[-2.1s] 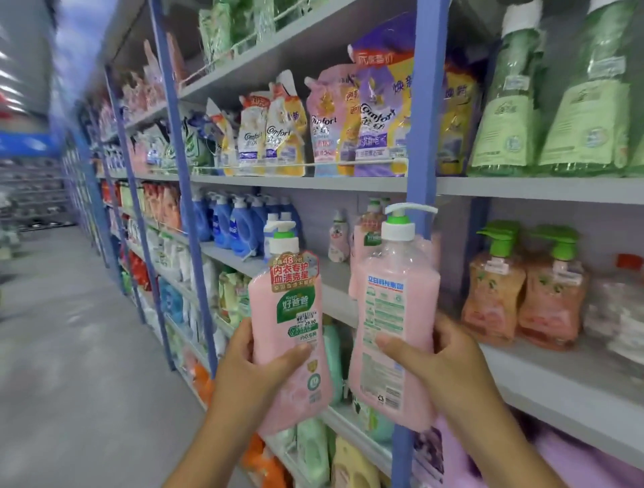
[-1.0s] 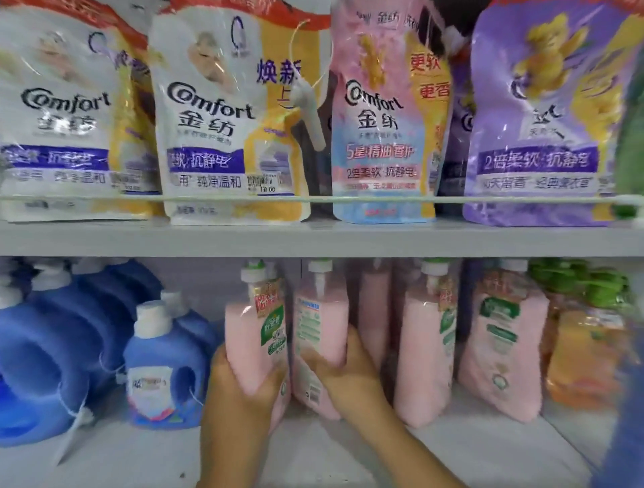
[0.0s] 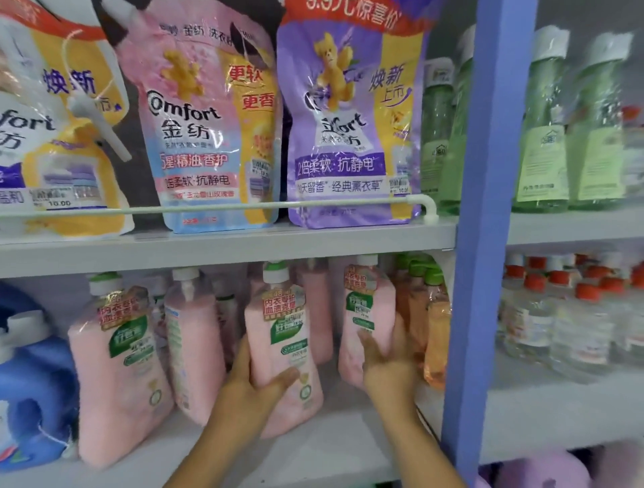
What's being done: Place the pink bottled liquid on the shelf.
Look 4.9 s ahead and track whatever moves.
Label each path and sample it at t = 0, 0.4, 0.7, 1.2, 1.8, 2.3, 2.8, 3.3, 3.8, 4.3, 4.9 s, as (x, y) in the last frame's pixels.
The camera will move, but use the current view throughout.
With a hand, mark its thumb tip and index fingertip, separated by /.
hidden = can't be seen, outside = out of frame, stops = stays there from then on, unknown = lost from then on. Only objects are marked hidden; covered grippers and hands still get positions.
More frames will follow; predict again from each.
pink pump bottle: (284, 354) (277, 361) (275, 356) (273, 358) (271, 357) (315, 334) (352, 322) (355, 315) (358, 314) (358, 314) hidden
pink pump bottle: (366, 322) (360, 313) (350, 309) (340, 309) (343, 305) (336, 304) (328, 304) (328, 304) hidden hidden hidden
pink pump bottle: (316, 312) (316, 312) (316, 312) (316, 312) (316, 312) (316, 312) (295, 302) (297, 301) (302, 359) (339, 335) (369, 333)
left hand: (293, 375)/(269, 334) (284, 387)/(262, 348) (292, 386)/(273, 343) (284, 385)/(265, 342) (282, 382)/(264, 342) (321, 373)/(320, 329) (310, 321)/(284, 294) (311, 314)/(276, 298) (294, 380)/(283, 352) (314, 371)/(319, 345) (365, 383)/(352, 355)
right hand: (362, 331)/(393, 316) (358, 316)/(368, 305) (354, 313)/(359, 298) (327, 325)/(357, 295) (319, 326)/(361, 302) (297, 365)/(341, 319) (326, 347)/(371, 319) (327, 345)/(375, 322) (345, 342)/(368, 316) (327, 363)/(365, 331) (355, 356)/(389, 321)

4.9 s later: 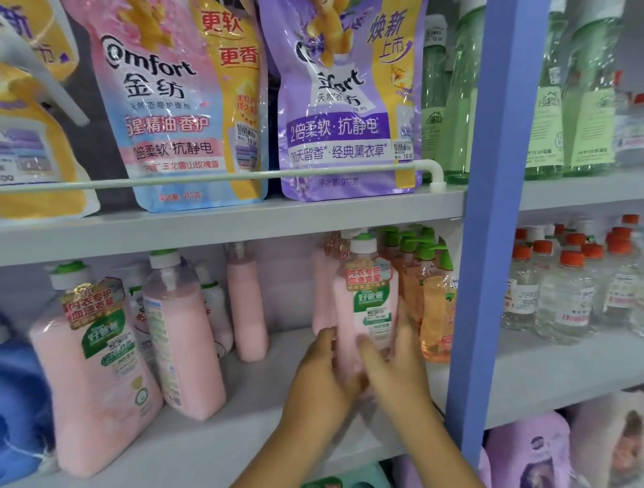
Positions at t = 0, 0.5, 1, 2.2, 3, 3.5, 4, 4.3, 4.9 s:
pink pump bottle: (183, 340) (183, 340) (183, 340) (183, 340) (185, 324) (222, 335) (253, 318) (273, 311) (281, 308)
pink pump bottle: (247, 305) (247, 305) (247, 305) (269, 298) (266, 301) (273, 296) (279, 274) hidden hidden
left hand: (367, 362)/(351, 336) (320, 324)/(323, 309) (339, 315)/(335, 301) (301, 328)/(256, 317) (226, 347)/(166, 318) (226, 368)/(206, 339) (237, 348)/(246, 320) (273, 349)/(264, 319) (66, 405)/outside
right hand: (354, 336)/(385, 299) (341, 332)/(383, 307) (335, 334)/(378, 305) (355, 330)/(389, 301) (267, 311)/(291, 287) (279, 310)/(287, 287) (236, 333)/(278, 299) (286, 364)/(305, 323) (329, 345)/(392, 302)

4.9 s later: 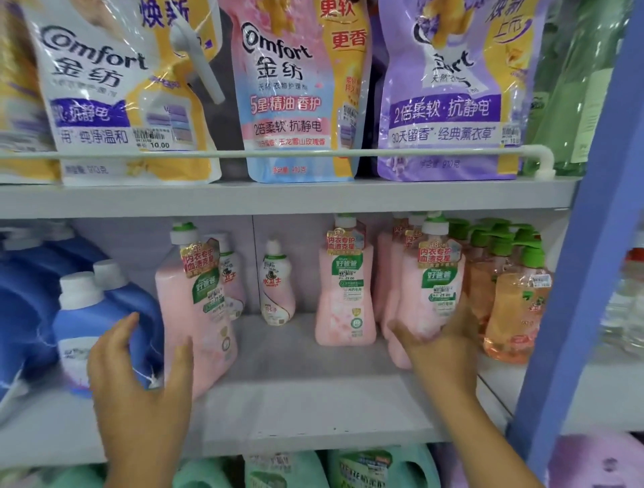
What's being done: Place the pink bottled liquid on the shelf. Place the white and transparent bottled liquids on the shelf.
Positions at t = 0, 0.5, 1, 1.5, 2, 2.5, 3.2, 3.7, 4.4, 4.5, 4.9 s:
pink pump bottle: (196, 317) (281, 324) (354, 306) stops
left hand: (180, 339)/(135, 320) (272, 354)/(270, 323) (348, 328)/(337, 295) (350, 326)/(337, 293) (306, 272)/(344, 286) (321, 276)/(359, 290) (348, 307)/(344, 286) (354, 336)/(337, 302) (229, 291)/(208, 283) (234, 295)/(219, 284) (237, 312)/(227, 304)
right hand: (392, 327)/(460, 294) (399, 325)/(437, 307) (402, 327)/(438, 308) (406, 320)/(442, 305) (471, 277)/(425, 296) (465, 277)/(425, 296) (408, 307)/(438, 289) (401, 316)/(441, 291) (254, 297)/(276, 283) (255, 299)/(271, 288) (247, 317)/(266, 310)

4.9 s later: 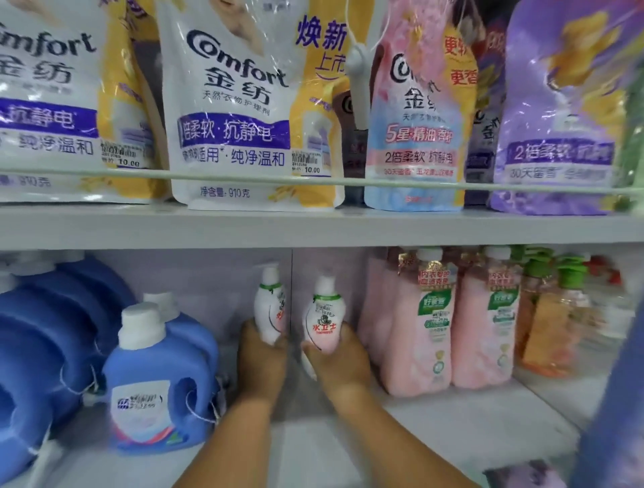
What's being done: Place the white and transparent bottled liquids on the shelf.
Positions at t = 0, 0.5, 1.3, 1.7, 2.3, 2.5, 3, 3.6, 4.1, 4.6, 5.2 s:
small white pump bottle: (271, 310) (461, 437) outside outside (630, 320) outside outside outside hidden hidden hidden
small white pump bottle: (323, 322) (550, 462) outside outside outside outside outside stops
left hand: (283, 338)/(271, 330) (488, 483)/(447, 449) outside outside (634, 340)/(594, 330) outside/(615, 351) outside outside outside outside outside
right hand: (303, 344)/(322, 336) outside outside outside outside outside outside outside outside outside outside

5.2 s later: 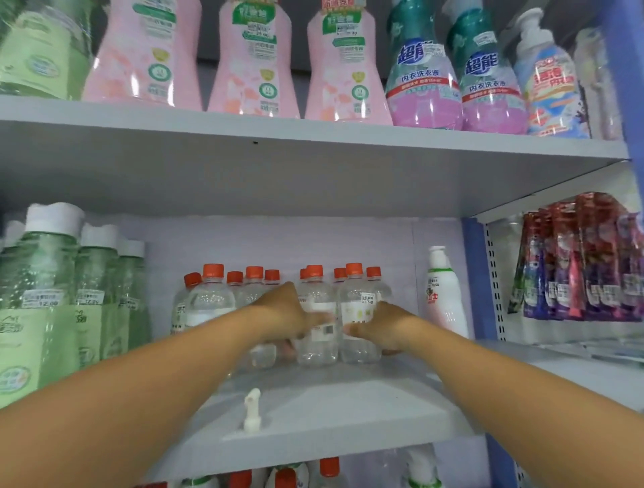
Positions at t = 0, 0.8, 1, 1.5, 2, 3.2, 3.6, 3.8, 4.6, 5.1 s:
clear bottle with red cap: (358, 316) (337, 307) stops
clear bottle with red cap: (211, 307) (194, 328) (179, 326) (179, 326) (184, 328) (277, 325) (277, 325) (278, 325) (181, 326) (182, 326)
clear bottle with red cap: (256, 302) (255, 322) (248, 322) (244, 322) (257, 322) (375, 321) (372, 319) (355, 323) (233, 324) (230, 323)
clear bottle with red cap: (186, 307) hidden hidden hidden hidden (189, 323) (189, 324) (189, 324) hidden hidden
left hand: (332, 316)/(301, 299) (217, 290)/(207, 288) (202, 294)/(187, 291) (207, 291)/(188, 305) (210, 289)/(191, 303) (210, 307)/(188, 305) (241, 244)/(225, 249) (301, 295)/(287, 280) (206, 299)/(183, 285) (198, 292)/(193, 289)
right hand: (341, 327)/(365, 333) (225, 286)/(255, 288) (230, 282)/(243, 281) (223, 280)/(238, 275) (242, 278)/(253, 283) (350, 272)/(356, 277) (346, 269)/(348, 269) (329, 268)/(330, 267) (213, 275)/(223, 275) (216, 273)/(220, 270)

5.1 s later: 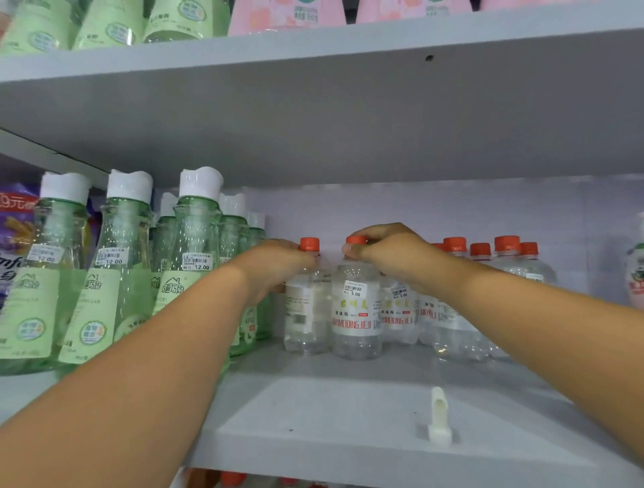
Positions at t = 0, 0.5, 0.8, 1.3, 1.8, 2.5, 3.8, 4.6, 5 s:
clear bottle with red cap: (460, 307) (460, 307) (460, 307) (460, 307) (460, 307) (460, 307) (402, 303) stops
clear bottle with red cap: (513, 287) (513, 287) (513, 287) (513, 287) (513, 287) (513, 287) (484, 303) (474, 303) (475, 303)
clear bottle with red cap: (308, 299) (307, 299) (305, 299) (306, 300) (304, 299) (299, 300) (303, 275) stops
clear bottle with red cap: (357, 300) (354, 300) (358, 301) (357, 300) (350, 301) (346, 300) (367, 311) stops
left hand: (324, 264)/(316, 261) (332, 262)/(313, 256) (323, 256)/(314, 253) (320, 256)/(314, 256) (323, 263)/(317, 259) (318, 260)/(311, 262) (412, 263)/(411, 235) (429, 248)/(402, 237) (426, 242)/(402, 231)
right hand: (342, 243)/(344, 241) (344, 246)/(349, 256) (345, 248)/(355, 257) (338, 254)/(355, 259) (333, 250)/(349, 262) (326, 258)/(338, 260) (437, 264)/(450, 252) (441, 246)/(448, 257) (454, 253)/(447, 262)

